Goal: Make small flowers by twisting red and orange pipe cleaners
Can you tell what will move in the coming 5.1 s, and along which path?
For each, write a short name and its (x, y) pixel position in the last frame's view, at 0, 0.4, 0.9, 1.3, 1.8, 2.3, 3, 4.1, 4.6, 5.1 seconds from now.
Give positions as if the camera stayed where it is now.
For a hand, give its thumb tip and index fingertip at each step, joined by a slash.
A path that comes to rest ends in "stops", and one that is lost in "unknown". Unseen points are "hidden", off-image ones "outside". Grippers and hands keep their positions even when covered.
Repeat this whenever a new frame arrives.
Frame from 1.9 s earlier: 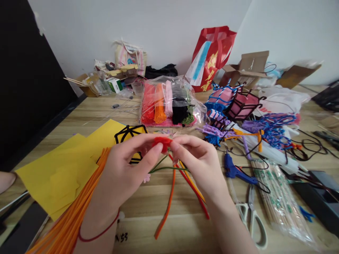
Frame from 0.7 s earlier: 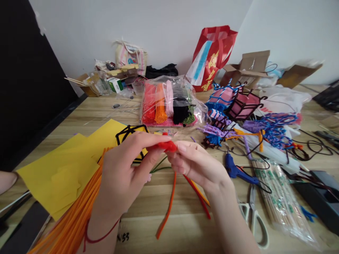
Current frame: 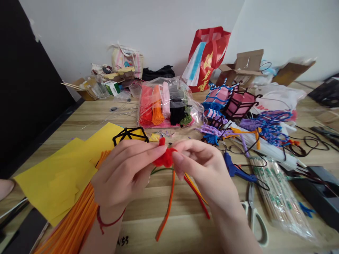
red pipe cleaner flower: (166, 156) (162, 147) (160, 142) (163, 145) (164, 143) (164, 154) (158, 144) (156, 141) (161, 140) (164, 147)
left hand: (160, 154)/(165, 154) (157, 150)/(164, 148) (161, 144)/(160, 148) (156, 142)/(159, 150) (156, 145)/(164, 139) (155, 156)/(171, 149) (158, 145)/(157, 147) (161, 143)/(156, 138) (153, 145)/(158, 139) (156, 151)/(172, 146)
right hand: (166, 155)/(172, 158) (173, 154)/(163, 155) (163, 145)/(167, 155) (164, 148)/(169, 153) (168, 143)/(165, 154) (167, 151)/(168, 158) (167, 144)/(162, 148) (164, 144)/(164, 149) (165, 141)/(163, 154) (164, 148)/(167, 157)

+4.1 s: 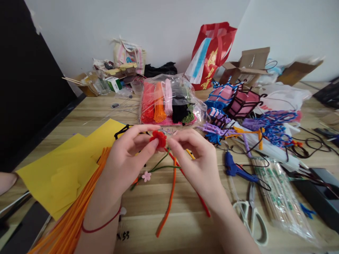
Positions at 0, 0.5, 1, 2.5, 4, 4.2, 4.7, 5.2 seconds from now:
red pipe cleaner flower: (159, 138) (165, 137) (168, 145) (172, 143) (165, 142) (161, 141) (170, 140) (169, 138)
left hand: (165, 140)/(159, 135) (157, 142)/(162, 136) (160, 148)/(177, 144) (160, 149)/(177, 141) (161, 138)/(162, 138) (157, 134)/(161, 138) (160, 140)/(164, 140) (162, 143)/(167, 153)
right hand: (168, 142)/(167, 147) (169, 138)/(167, 152) (168, 146)/(171, 155) (171, 148)/(176, 155) (172, 141)/(166, 142) (172, 140)/(166, 136) (169, 145)/(174, 141) (171, 152)/(169, 146)

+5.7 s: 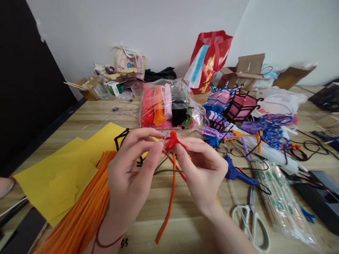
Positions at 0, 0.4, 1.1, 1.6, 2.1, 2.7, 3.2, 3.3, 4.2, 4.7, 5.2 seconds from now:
red pipe cleaner flower: (173, 141) (172, 140) (170, 145) (172, 148) (175, 151) (176, 148) (175, 146) (175, 146) (174, 146) (175, 148) (176, 148)
left hand: (161, 145)/(171, 151) (167, 147)/(177, 145) (157, 152)/(167, 149) (160, 148)/(168, 146) (164, 152)/(170, 154) (161, 147)/(174, 148) (168, 152)/(172, 142) (166, 150)/(172, 143) (169, 152)/(174, 145) (160, 153)/(172, 150) (163, 150)/(172, 148)
right hand: (174, 148)/(178, 147) (172, 144)/(178, 142) (167, 151)/(173, 145) (169, 147)/(172, 149) (169, 150)/(177, 153) (176, 143)/(175, 148) (178, 148)/(178, 147) (177, 147)/(177, 149) (175, 146)/(177, 147) (173, 148)/(174, 147) (172, 151)/(178, 147)

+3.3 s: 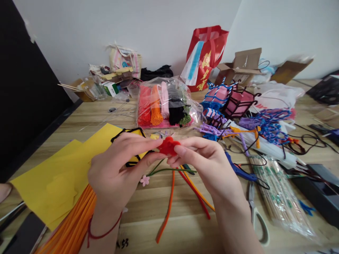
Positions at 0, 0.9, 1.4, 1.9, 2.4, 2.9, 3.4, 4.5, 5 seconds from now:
red pipe cleaner flower: (169, 146) (168, 146) (170, 147) (171, 147) (171, 149) (171, 143) (173, 152) (164, 144) (173, 143)
left hand: (161, 150)/(166, 143) (165, 152)/(168, 144) (155, 153)/(167, 149) (158, 150)/(167, 148) (160, 150)/(167, 150) (163, 154)/(172, 148) (153, 158)/(171, 150) unknown
right hand: (171, 147)/(172, 149) (170, 145)/(172, 147) (168, 147)/(169, 146) (167, 151)/(173, 146) (170, 149)/(174, 149) (169, 146)/(172, 146) (165, 155)/(176, 152) (168, 150)/(161, 148) (169, 145)/(176, 145)

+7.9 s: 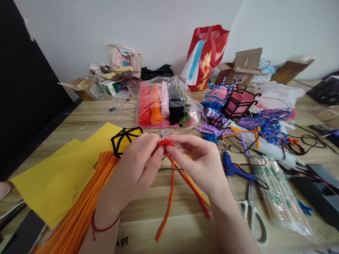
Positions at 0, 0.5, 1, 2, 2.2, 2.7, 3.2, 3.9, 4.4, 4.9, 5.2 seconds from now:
red pipe cleaner flower: (165, 145) (167, 145) (166, 147) (166, 147) (166, 147) (169, 150) (168, 143) (175, 158) (181, 158) (176, 155) (172, 153)
left hand: (160, 146)/(159, 161) (162, 149)/(163, 162) (154, 149)/(158, 140) (155, 149)/(164, 143) (158, 148)/(162, 139) (164, 151)/(173, 138) (162, 148)/(163, 139) (184, 163)/(184, 147) (181, 162)/(183, 152) (166, 154)/(176, 151) (163, 149)/(164, 159)
right hand: (166, 148)/(162, 145) (167, 151)/(159, 150) (170, 142)/(164, 149) (168, 146)/(166, 150) (168, 146)/(165, 150) (169, 145)/(166, 153) (176, 144)/(168, 140) (167, 156)/(171, 163) (174, 156)/(183, 166) (179, 148)/(179, 161) (178, 146)/(172, 158)

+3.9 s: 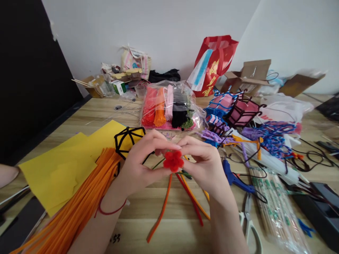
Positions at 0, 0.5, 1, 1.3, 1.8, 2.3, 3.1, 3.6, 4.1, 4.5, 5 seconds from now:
red pipe cleaner flower: (173, 160) (179, 160) (174, 157) (171, 155) (168, 154) (167, 155) (165, 155) (160, 151) (159, 152) (159, 148) (168, 141)
left hand: (181, 166)/(182, 150) (178, 165)/(181, 155) (165, 156)/(174, 153) (162, 150)/(163, 160) (158, 147)/(158, 158) (162, 148)/(157, 158) (165, 157)/(168, 153) (163, 154)/(166, 149) (161, 153)/(164, 151) (161, 150)/(165, 144) (166, 148)/(168, 148)
right hand: (166, 158)/(169, 164) (172, 158)/(180, 168) (178, 151)/(177, 163) (177, 149)/(171, 160) (174, 149)/(168, 157) (172, 148)/(166, 157) (170, 152)/(165, 157) (168, 152)/(161, 156) (167, 151)/(160, 156) (168, 151)/(161, 152) (169, 151)/(165, 152)

